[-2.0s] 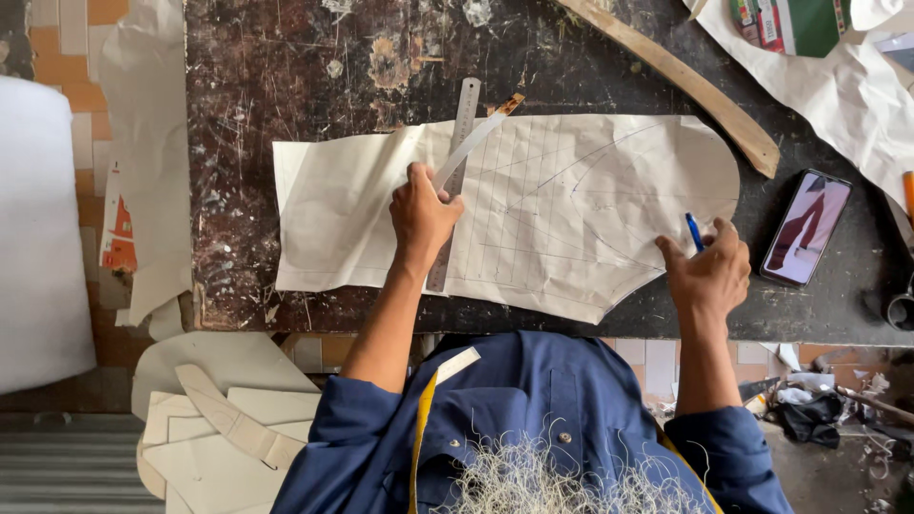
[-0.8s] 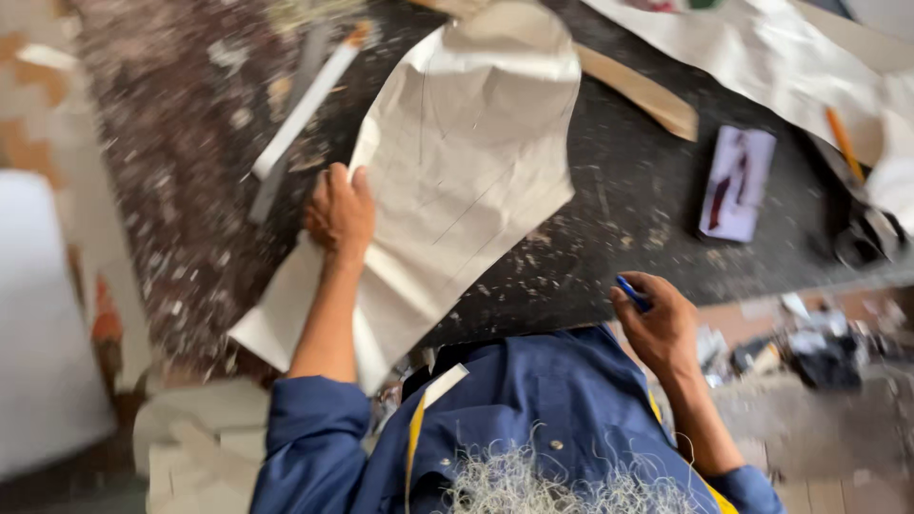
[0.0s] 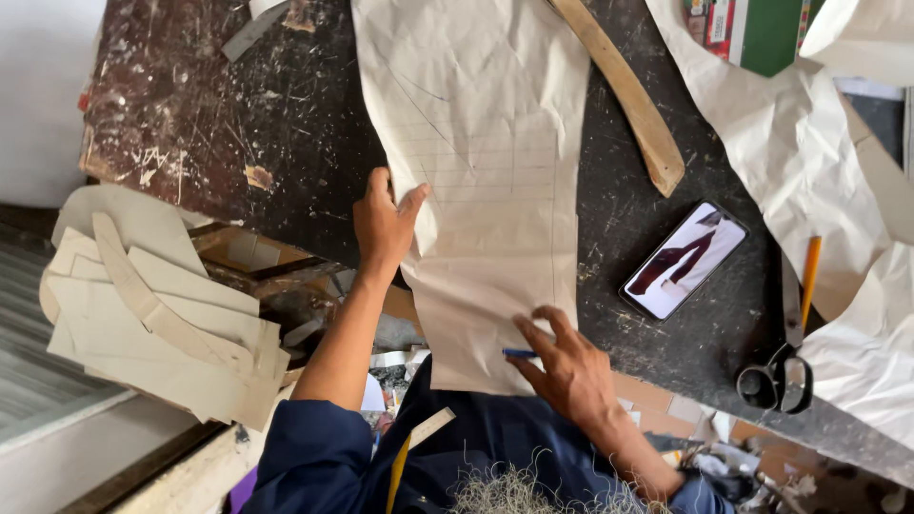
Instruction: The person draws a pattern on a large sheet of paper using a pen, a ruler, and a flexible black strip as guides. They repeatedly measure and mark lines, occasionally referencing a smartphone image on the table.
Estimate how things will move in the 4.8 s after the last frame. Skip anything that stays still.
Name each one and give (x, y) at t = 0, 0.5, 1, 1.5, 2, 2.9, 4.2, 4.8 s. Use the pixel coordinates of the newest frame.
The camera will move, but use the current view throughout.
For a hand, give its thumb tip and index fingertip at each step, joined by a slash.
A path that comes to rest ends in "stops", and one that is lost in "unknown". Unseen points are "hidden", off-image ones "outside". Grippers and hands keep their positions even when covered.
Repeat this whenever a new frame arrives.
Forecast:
cream paper sleeve pattern: (486, 164) (486, 170) (477, 193) (493, 182) stops
blue pen: (521, 353) (522, 343) (540, 349) (560, 356) (535, 345) (544, 357) (663, 306) (598, 315)
left hand: (428, 185)/(397, 181) (425, 193)/(377, 161) (419, 220)/(401, 190) (409, 227)/(453, 144) (416, 234)/(463, 143) (421, 245)/(435, 182) stops
right hand: (511, 361)/(518, 318) (518, 364)/(524, 317) (517, 379)/(505, 351) (558, 351)/(557, 311) (547, 344)/(537, 301) (557, 350)/(553, 305) (681, 310)/(687, 258) (599, 283)/(566, 298)

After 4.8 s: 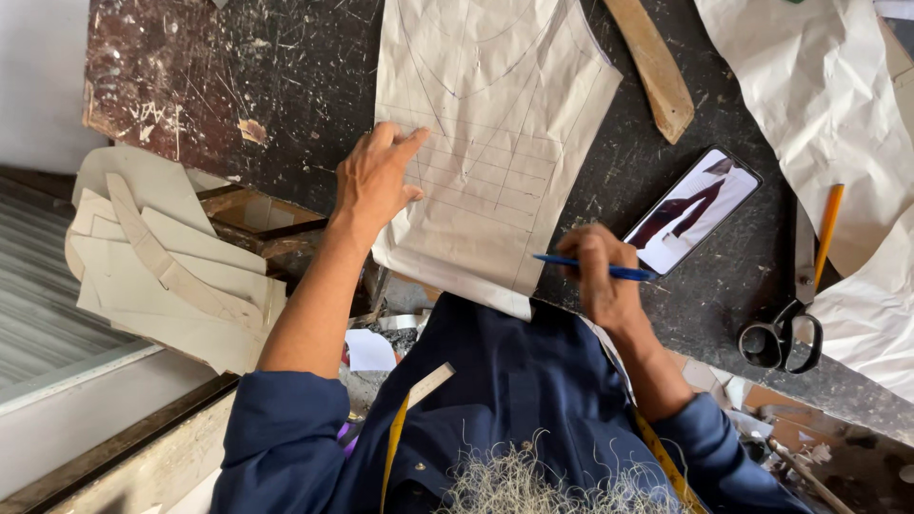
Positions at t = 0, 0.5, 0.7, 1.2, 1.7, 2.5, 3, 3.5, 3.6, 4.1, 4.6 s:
cream paper sleeve pattern: (486, 136) (486, 136) (486, 136) (486, 136) (486, 136) (486, 136) (486, 136) (497, 125) (500, 126) (498, 124) (462, 85)
steel ruler: outside outside outside outside outside outside outside (280, 135) (328, 141) (448, 249) (489, 161)
white flexible strip with brown tip: hidden hidden hidden hidden hidden outside outside (325, 33) stops
blue pen: (596, 267) (571, 282) (558, 299) (558, 297) (555, 294) (551, 243) (607, 118) (592, 69) (592, 70) (588, 13) (574, 5)
left hand: (420, 197)/(426, 132) (430, 201)/(418, 150) (431, 196)/(416, 148) (431, 198)/(416, 148) (435, 198)/(420, 147) outside (263, 7)/(255, 3) (259, 187)/(260, 189) (283, 200)/(283, 197) (390, 253)/(388, 224) (436, 181)/(432, 148)
right hand: (596, 233)/(565, 250) (544, 268)/(551, 256) (535, 286)/(540, 271) (536, 282)/(541, 271) (538, 284)/(541, 269) (530, 240)/(546, 204) (556, 133)/(610, 82) (577, 60)/(597, 45) (583, 62)/(596, 48) (577, 6)/outside (562, 31)/outside

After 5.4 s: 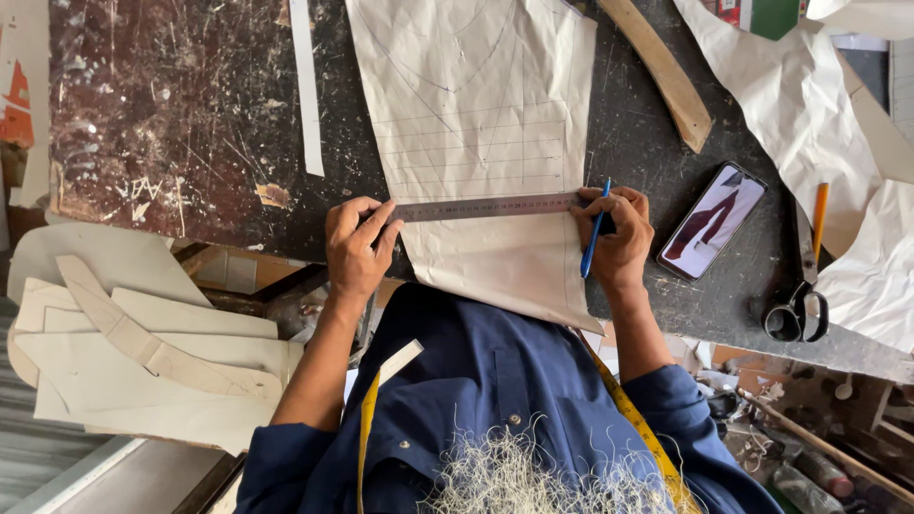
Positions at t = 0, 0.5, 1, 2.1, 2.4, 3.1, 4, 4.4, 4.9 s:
cream paper sleeve pattern: (483, 131) (483, 131) (483, 131) (483, 131) (478, 149) (487, 162) (483, 137) (483, 137) (455, 112)
blue pen: (596, 228) (593, 225) (592, 221) (593, 260) (604, 340) (619, 366) (636, 312) (577, 195) (569, 209)
left hand: (401, 224)/(394, 201) (395, 217)/(388, 196) (393, 215)/(383, 194) (419, 299)/(403, 274) (449, 299)/(436, 259) (463, 352)/(461, 351) (396, 262)/(384, 253) (414, 87)/(334, 53) (385, 44)/(353, 42)
right hand: (574, 211)/(586, 214) (570, 206)/(582, 208) (570, 204)/(585, 204) (572, 253)/(584, 242) (578, 320)/(581, 312) (579, 353)/(603, 336) (607, 299)/(618, 285) (560, 209)/(557, 184) (566, 218)/(562, 207)

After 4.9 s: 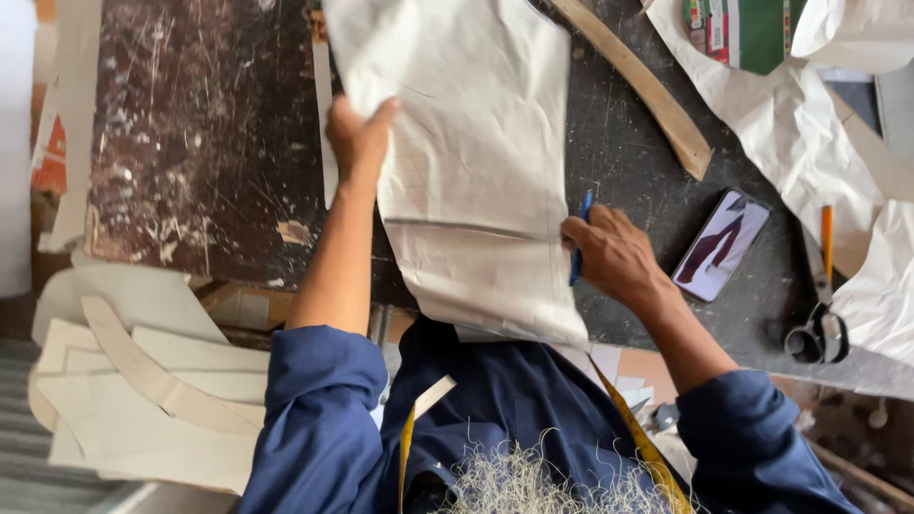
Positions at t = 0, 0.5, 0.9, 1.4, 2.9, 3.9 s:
cream paper sleeve pattern: (464, 150) (393, 99) (390, 86) (403, 118) stops
steel ruler: (486, 230) (484, 154) (539, 123) (502, 175) (498, 183) (504, 203)
blue pen: (580, 237) (556, 249) (599, 254) (565, 261) (568, 313) (569, 322)
left hand: (397, 91)/(367, 90) (304, 21)/outside (509, 259)/(506, 173) (509, 188)/(489, 114) (499, 181)/(484, 124) (502, 198)/(482, 135)
right hand: (577, 246)/(573, 236) (536, 238)/(540, 229) (568, 232)/(572, 219) (542, 253)/(552, 238) (540, 293)/(550, 286) (542, 300)/(553, 294)

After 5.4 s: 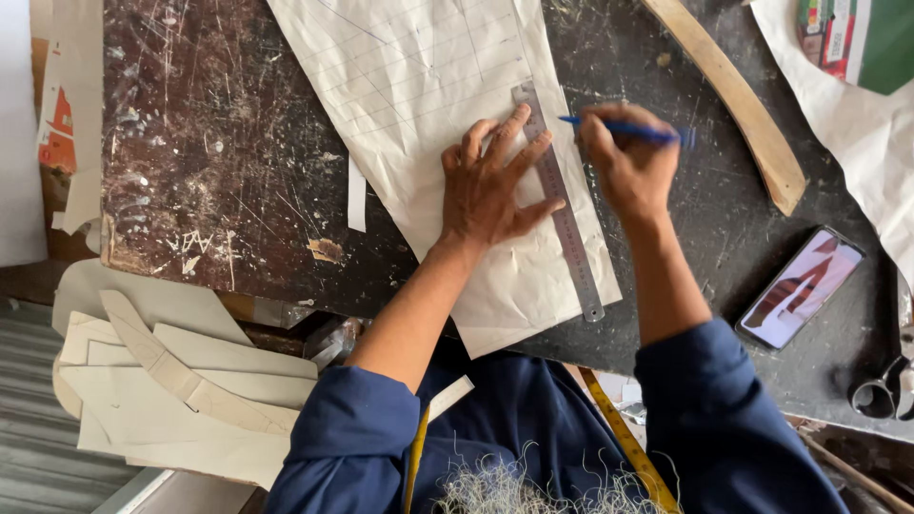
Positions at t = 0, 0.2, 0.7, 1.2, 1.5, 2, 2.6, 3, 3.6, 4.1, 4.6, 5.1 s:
steel ruler: (558, 203) (559, 204) (562, 205) (555, 190) (505, 218) (468, 253) (469, 261) (469, 259) (469, 259) (466, 244) stops
blue pen: (626, 128) (586, 62) (571, 64) (593, 280) (606, 283) (593, 290) (598, 290) (596, 290) (596, 292) (607, 283) (455, 109) (458, 111)
left hand: (565, 203)/(547, 134) (564, 208)/(548, 138) (560, 213)/(549, 137) (560, 203)/(549, 131) (510, 217)/(502, 153) (474, 265)/(458, 194) (471, 251)/(447, 185) (466, 246)/(442, 184) (469, 250)/(444, 185) (474, 248)/(450, 178) (471, 251)/(448, 183) (471, 251)/(450, 185)
right hand: (589, 121)/(585, 117) (551, 68)/(553, 72) (546, 70)/(545, 73) (588, 257)/(580, 240) (574, 282)/(590, 253) (524, 315)/(586, 268) (527, 318)/(590, 265) (524, 317)/(587, 264) (526, 318)/(588, 267) (560, 284)/(604, 246) (429, 113)/(437, 118) (428, 120)/(434, 125)

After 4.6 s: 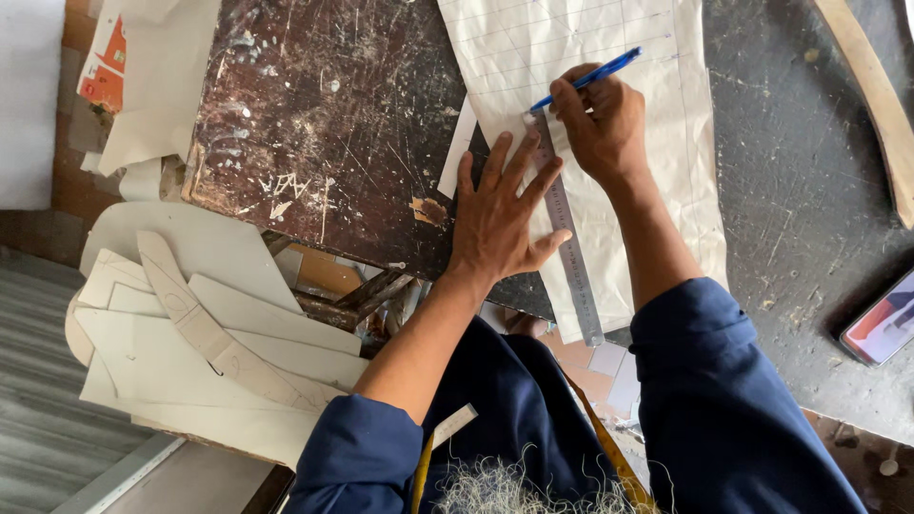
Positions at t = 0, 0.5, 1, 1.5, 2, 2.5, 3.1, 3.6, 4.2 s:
steel ruler: (564, 228) (565, 229) (563, 219) (567, 172) (576, 143) (590, 110) (592, 109) (592, 110) (584, 115)
blue pen: (586, 80) (587, 83) (596, 301) (651, 239) (684, 138) (692, 110) (694, 111) (701, 111) (702, 106)
left hand: (569, 232)/(555, 158) (568, 231)/(555, 161) (567, 225)/(559, 150) (548, 184)/(510, 131) (513, 172)/(513, 137) (507, 154)/(504, 133) (504, 151)/(501, 133) (509, 152)/(502, 136) (551, 166)/(548, 122)
right hand: (560, 80)/(559, 89) (554, 88)/(554, 96) (571, 310)/(594, 275) (630, 249)/(643, 220) (645, 149)/(671, 120) (665, 102)/(678, 88) (667, 103)/(681, 95) (672, 100)/(691, 93) (672, 95)/(690, 92)

